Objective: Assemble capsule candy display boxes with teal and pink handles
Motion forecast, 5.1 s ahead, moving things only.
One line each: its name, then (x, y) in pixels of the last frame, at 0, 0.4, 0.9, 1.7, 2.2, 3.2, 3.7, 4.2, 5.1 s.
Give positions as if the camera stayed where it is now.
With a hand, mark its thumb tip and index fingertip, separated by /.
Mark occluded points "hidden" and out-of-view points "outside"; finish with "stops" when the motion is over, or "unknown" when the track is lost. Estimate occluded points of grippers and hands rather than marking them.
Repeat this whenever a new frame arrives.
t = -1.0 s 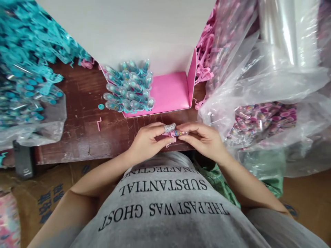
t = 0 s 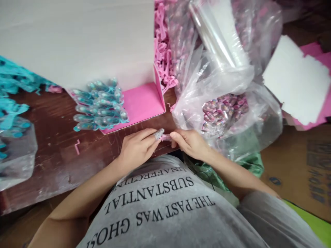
pink plastic handle: (161, 138) (156, 135) (154, 140) (137, 126) (127, 88) (131, 86) stops
clear candy capsule with pink cap: (168, 137) (164, 125) (162, 130) (147, 112) (130, 83) (123, 81) stops
clear candy capsule with pink cap: hidden hidden (167, 143) (152, 122) (132, 82) (135, 77) stops
pink plastic handle: hidden hidden hidden hidden hidden hidden hidden (72, 152) (167, 138)
clear candy capsule with pink cap: hidden hidden hidden hidden hidden hidden hidden (215, 117) (174, 137)
left hand: (159, 140)/(162, 137) (163, 139)/(160, 137) (162, 147)/(161, 145) (144, 129)/(129, 133) (114, 94)/(119, 97) (48, 76)/(46, 72) unknown
right hand: (174, 134)/(172, 143) (211, 130)/(210, 127) (172, 147)/(166, 142) (142, 137)/(143, 125) (132, 89)/(133, 87) (134, 84)/(130, 66) (229, 116)/(227, 114) (201, 141)/(196, 134) (174, 137)/(174, 138)

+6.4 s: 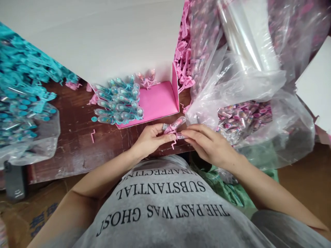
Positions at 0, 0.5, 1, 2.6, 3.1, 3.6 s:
pink plastic handle: (171, 132) (169, 131) (159, 84) (160, 81) stops
clear candy capsule with pink cap: (179, 123) (182, 121) (159, 76) (159, 77) hidden hidden
clear candy capsule with pink cap: (183, 136) (186, 135) (170, 77) (171, 75) hidden hidden
pink plastic handle: hidden hidden hidden (94, 94) (98, 125) (106, 141)
left hand: (179, 137)/(176, 135) (177, 135)/(172, 126) (144, 81)/(144, 82) (100, 105)/(100, 103) (92, 121)/(104, 116) (101, 142)/(108, 139)
right hand: (189, 141)/(179, 135) (196, 135)/(188, 117) (169, 79)/(172, 74) (230, 111)/(228, 108) (228, 118)/(232, 114) unknown

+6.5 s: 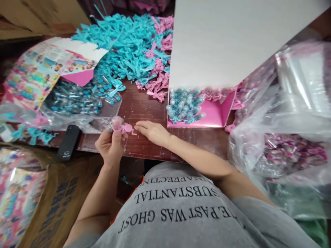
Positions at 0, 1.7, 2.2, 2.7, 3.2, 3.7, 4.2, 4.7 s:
pink plastic handle: (126, 129) (196, 140) (203, 141) (209, 142) (221, 136) (217, 138) (212, 135) (209, 98)
clear candy capsule with pink cap: (117, 124) (203, 132) (212, 133) (220, 136) (234, 130) (232, 133) (229, 128) (216, 90)
clear candy capsule with pink cap: hidden hidden hidden hidden (284, 141) (234, 143) (233, 137) (220, 97)
left hand: (121, 131)/(124, 131) (205, 145)/(204, 135) (212, 144)/(206, 142) (217, 145)/(211, 142) (237, 140)/(229, 133) (228, 144)/(220, 143) (220, 135)/(209, 139) (211, 99)/(205, 98)
right hand: (144, 130)/(136, 129) outside (238, 111)/(236, 112) (275, 109)/(267, 113) (277, 143)/(279, 136) (235, 148)/(232, 144) (245, 135)/(235, 143) (220, 100)/(216, 97)

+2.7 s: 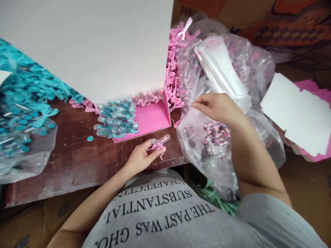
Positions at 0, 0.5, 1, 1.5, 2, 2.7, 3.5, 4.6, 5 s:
pink plastic handle: (159, 147) (166, 139) (162, 143) (153, 142) (141, 106) (140, 107) hidden (144, 108) (144, 108)
clear candy capsule with pink cap: (164, 140) (171, 131) (168, 136) (161, 134) (139, 100) (134, 101) hidden (138, 104) (138, 104)
clear candy capsule with pink cap: hidden (213, 128) (170, 146) (164, 143) (150, 104) (142, 106) hidden (148, 103) (148, 103)
pink plastic handle: (177, 123) (177, 123) (177, 123) (177, 123) (177, 123) (177, 123) (177, 123) (176, 128) (183, 144)
left hand: (162, 150)/(159, 147) (173, 142)/(171, 134) (166, 148)/(163, 148) (154, 144)/(148, 150) (133, 112)/(133, 109) (133, 109)/(130, 114) (153, 110)/(148, 115) (175, 139)/(180, 137) (174, 145)/(177, 148)
right hand: (196, 104)/(194, 108) (209, 132)/(209, 125) (171, 151)/(168, 148) (166, 141)/(169, 147) (149, 108)/(147, 104) (142, 111)/(146, 109) (155, 103)/(152, 93) (213, 131)/(217, 129) (197, 149)/(193, 141)

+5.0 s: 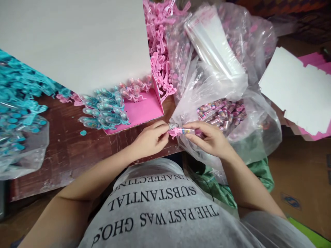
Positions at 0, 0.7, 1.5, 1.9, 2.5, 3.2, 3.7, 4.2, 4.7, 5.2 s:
pink plastic handle: (176, 132) (160, 124) (158, 126) (153, 125) (142, 92) (147, 91) stops
clear candy capsule with pink cap: (189, 131) (164, 114) (167, 118) (161, 117) (141, 85) (142, 87) stops
clear candy capsule with pink cap: hidden (185, 118) (168, 123) (164, 124) (152, 85) (150, 87) (152, 86) stops
pink plastic handle: hidden hidden hidden hidden hidden hidden hidden (121, 144) (159, 140) (162, 133)
clear candy capsule with pink cap: hidden hidden hidden hidden hidden hidden hidden (218, 118) (165, 136) (167, 131)
left hand: (166, 133)/(169, 136) (160, 123)/(159, 128) (160, 127)/(158, 129) (156, 128)/(153, 128) (130, 97)/(133, 95) (64, 86)/(59, 72) unknown
right hand: (188, 135)/(185, 127) (182, 120)/(177, 118) (163, 127)/(162, 126) (164, 122)/(169, 128) (148, 90)/(150, 84) (146, 91)/(151, 88) (186, 89)/(185, 74) (216, 118)/(218, 117) (168, 139)/(161, 135) (171, 123)/(171, 136)

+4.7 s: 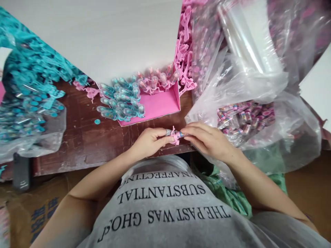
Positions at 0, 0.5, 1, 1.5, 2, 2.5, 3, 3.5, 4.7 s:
pink plastic handle: (174, 137) (177, 130) (169, 127) (169, 128) (159, 132) (171, 102) (153, 90) (155, 93) (150, 91)
clear candy capsule with pink cap: (182, 134) (184, 129) (176, 119) (177, 120) (168, 125) (180, 97) (151, 95) (152, 94) hidden
clear candy capsule with pink cap: hidden hidden (227, 116) (182, 133) (172, 134) (183, 99) hidden hidden hidden
pink plastic handle: (92, 92) (92, 92) (92, 92) (92, 92) (92, 92) (92, 92) (86, 83) (131, 148) (148, 133)
left hand: (175, 139)/(177, 142) (175, 130)/(177, 128) (177, 133)/(173, 128) (175, 134)/(173, 131) (162, 137)/(159, 133) (105, 124)/(98, 119) (87, 87)/(80, 79) (132, 149)/(127, 149) (149, 136)/(148, 134)
right hand: (185, 138)/(178, 133) (191, 121)/(187, 134) (226, 121)/(225, 116) (184, 136)/(181, 130) (176, 135)/(171, 130) (168, 105)/(161, 96) (153, 94)/(153, 93) (151, 96)/(155, 96) (162, 90)/(154, 82)

